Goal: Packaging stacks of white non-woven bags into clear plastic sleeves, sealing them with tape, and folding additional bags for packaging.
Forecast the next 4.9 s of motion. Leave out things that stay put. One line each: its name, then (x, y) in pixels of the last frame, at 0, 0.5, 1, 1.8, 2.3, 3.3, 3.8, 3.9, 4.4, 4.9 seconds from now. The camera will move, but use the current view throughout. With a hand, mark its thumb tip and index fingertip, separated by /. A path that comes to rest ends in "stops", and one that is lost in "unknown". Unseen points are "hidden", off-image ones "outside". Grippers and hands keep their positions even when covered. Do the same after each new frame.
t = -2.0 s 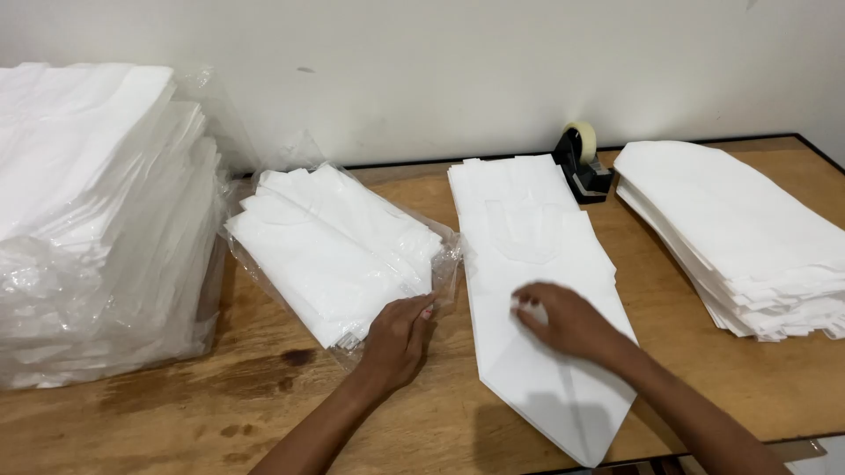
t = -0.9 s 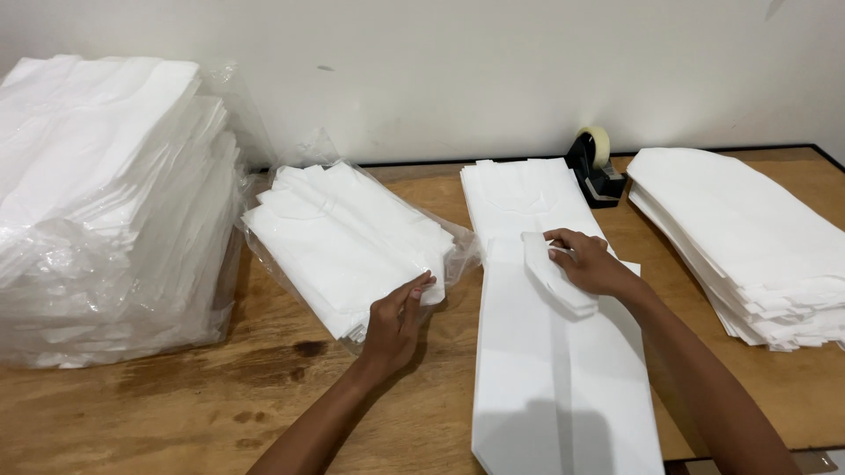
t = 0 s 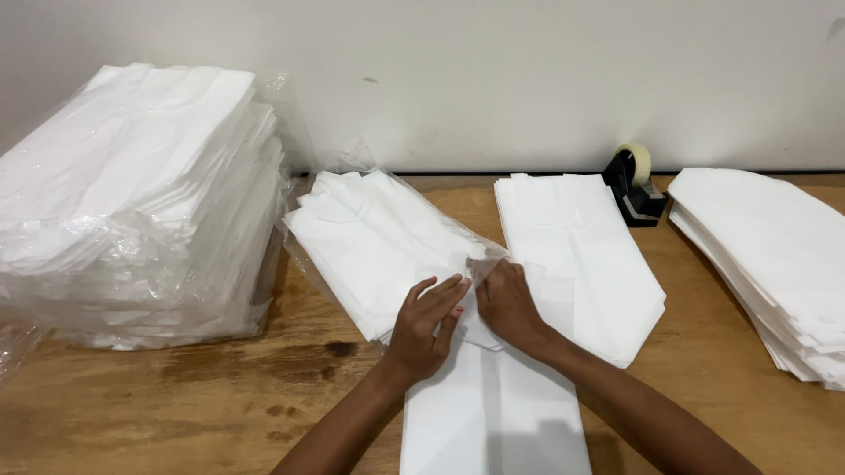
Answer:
white non-woven bag: (491, 391) (484, 378) (459, 336) (449, 322) (438, 301) (390, 250) (384, 242) stops
white non-woven bag: (578, 261) (578, 261) (578, 261) (578, 261) (578, 261) (578, 261) (578, 261) (578, 261) (578, 261) (589, 319)
clear plastic sleeve of white bags: (389, 256) (393, 257) (390, 254) (384, 246) (386, 246) (376, 242) (389, 247) stops
left hand: (460, 307)/(471, 283) (459, 305)/(471, 280) (465, 313)/(476, 289) (451, 303)/(467, 282) (447, 298)/(460, 278) (446, 300)/(454, 277) (460, 305)/(470, 281) (464, 306)/(476, 284) (478, 316)/(484, 302) (478, 314)/(485, 298)
right hand: (474, 281)/(474, 285) (422, 301)/(420, 303) (384, 245)/(371, 249) (399, 276)/(404, 257) (380, 231)/(361, 212) (333, 187)/(327, 177) (426, 287)/(408, 262) (455, 309)/(438, 280) (543, 289)/(540, 264) (552, 331)/(552, 315)

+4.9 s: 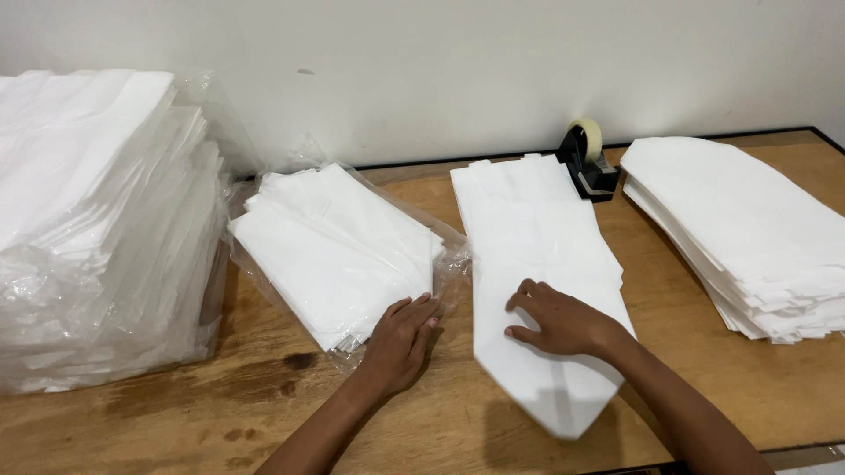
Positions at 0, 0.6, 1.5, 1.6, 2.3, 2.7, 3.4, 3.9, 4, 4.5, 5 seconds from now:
white non-woven bag: (548, 311) (547, 340) (553, 374) (551, 390) (479, 385) (478, 372) (437, 347) (447, 363) (449, 362) (453, 356) (430, 327)
left hand: (434, 321)/(442, 302) (432, 321)/(441, 300) (393, 295)/(414, 276) (381, 290)/(405, 268) (383, 289)/(404, 267) (408, 311)/(420, 282) (407, 309)/(416, 284) (409, 310)/(423, 285) (415, 313)/(427, 291) stops
right hand: (511, 329)/(512, 310) (543, 244)/(551, 217) (542, 274)/(537, 261) (514, 293)/(507, 284) (402, 309)/(400, 323) (407, 291)/(407, 292) (337, 256)/(337, 254) (426, 270)/(425, 262) (437, 270)/(436, 253) (428, 262)/(428, 257) (363, 229)/(359, 202)

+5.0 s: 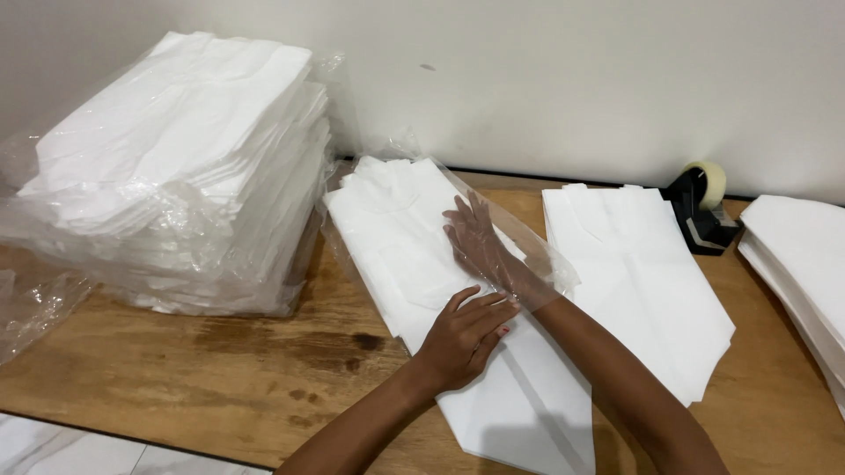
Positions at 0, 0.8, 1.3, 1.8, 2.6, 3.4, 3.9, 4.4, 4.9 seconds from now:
white non-woven bag: (496, 340) (498, 344) (460, 287) (433, 254) (425, 241) stops
clear plastic sleeve of white bags: (436, 251) (432, 250) (422, 249) (417, 239) (428, 243) stops
left hand: (500, 327)/(517, 308) (502, 325)/(516, 310) (493, 322)/(509, 303) (487, 317)/(498, 298) (489, 317)/(506, 298) (498, 318)/(503, 289) (487, 317)/(500, 291) (495, 329)/(501, 294) (490, 320)/(497, 292)
right hand: (451, 228)/(452, 201) (427, 246)/(422, 240) (413, 198)/(390, 195) (378, 148)/(384, 160) (436, 276)/(436, 241) (500, 319)/(501, 321) (508, 303)/(499, 293) (511, 310)/(520, 310) (511, 308)/(521, 309)

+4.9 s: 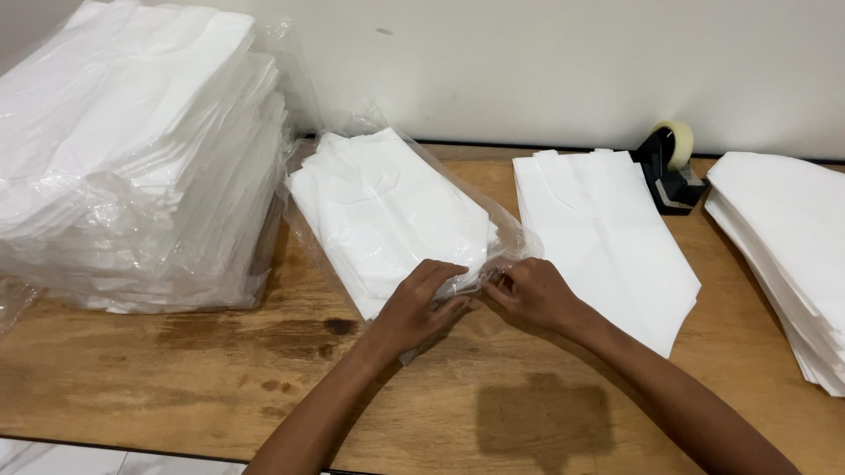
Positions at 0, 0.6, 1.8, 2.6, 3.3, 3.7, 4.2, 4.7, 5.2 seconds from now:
white non-woven bag: (603, 244) (605, 250) (605, 386) (528, 392) (473, 333) (467, 333) (421, 257) (399, 237) (387, 238)
left hand: (460, 301)/(467, 272) (474, 299)/(483, 276) (479, 311)/(493, 290) (454, 269)/(480, 254) (487, 300)/(500, 273) (485, 301)/(500, 276) (476, 307)/(493, 274) (463, 300)/(477, 271) (464, 300)/(478, 271)
right hand: (482, 287)/(493, 286) (555, 275)/(558, 261) (589, 259)/(588, 241) (481, 282)/(469, 282) (412, 226)/(406, 221) (387, 253)/(382, 246) (353, 174)/(344, 174) (334, 159)/(327, 157) (407, 249)/(390, 218)

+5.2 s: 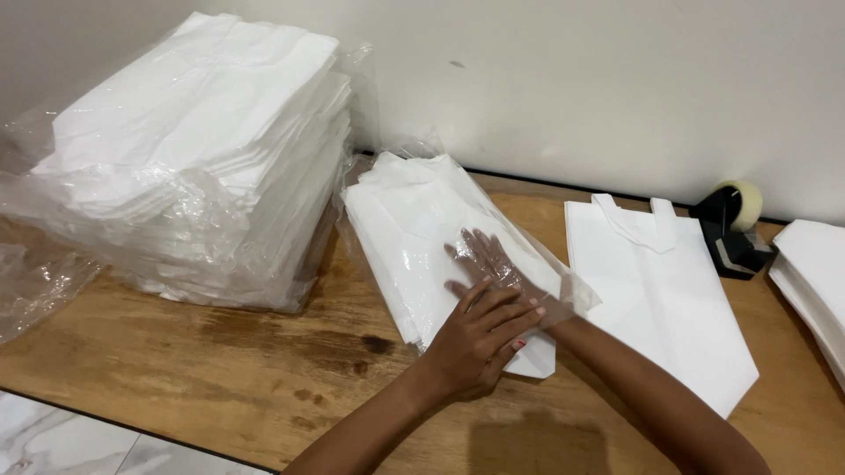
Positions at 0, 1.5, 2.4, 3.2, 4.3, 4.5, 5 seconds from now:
white non-woven bag: (656, 301) (658, 307) (657, 433) (609, 448) (491, 330) (474, 299) (441, 247)
clear plastic sleeve of white bags: (452, 259) (454, 259) (454, 259) (451, 256) (445, 251) (445, 251) (442, 236)
left hand: (523, 340)/(542, 312) (532, 361)/(539, 342) (533, 355)/(545, 339) (517, 293)/(544, 283) (534, 331)/(551, 302) (532, 332)/(546, 301) (534, 327)/(543, 303)
right hand: (456, 276)/(445, 244) (615, 355)/(618, 316) (630, 313)/(636, 288) (564, 351)/(548, 332) (413, 221)/(406, 223) (398, 195)/(394, 192) (378, 166)/(372, 160)

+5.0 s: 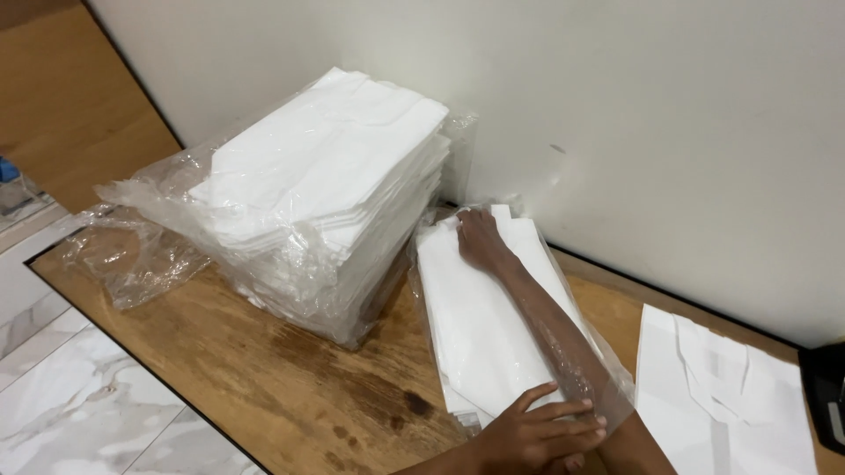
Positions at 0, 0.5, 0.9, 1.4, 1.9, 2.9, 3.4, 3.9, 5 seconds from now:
white non-woven bag: (723, 416) (723, 416) (723, 416) (723, 416) (723, 416) (723, 416) (723, 416) (723, 416) outside
clear plastic sleeve of white bags: (510, 322) (519, 323) (514, 316) (507, 314) (506, 318) (516, 332) (517, 339) (510, 339) (510, 339)
left hand: (587, 455)/(602, 435) (581, 466)/(605, 442) (583, 468)/(605, 445) (569, 460)/(596, 444) (575, 450)/(590, 432) (562, 449)/(581, 429) (567, 469)/(584, 444) outside/(587, 445) outside/(596, 455)
right hand: (462, 227)/(457, 219) (486, 316)/(492, 281) (478, 299)/(484, 272) (445, 264)/(459, 235) (461, 301)/(466, 267) (542, 391)/(526, 352) (584, 419)/(597, 376) outside (692, 415)/(700, 384)

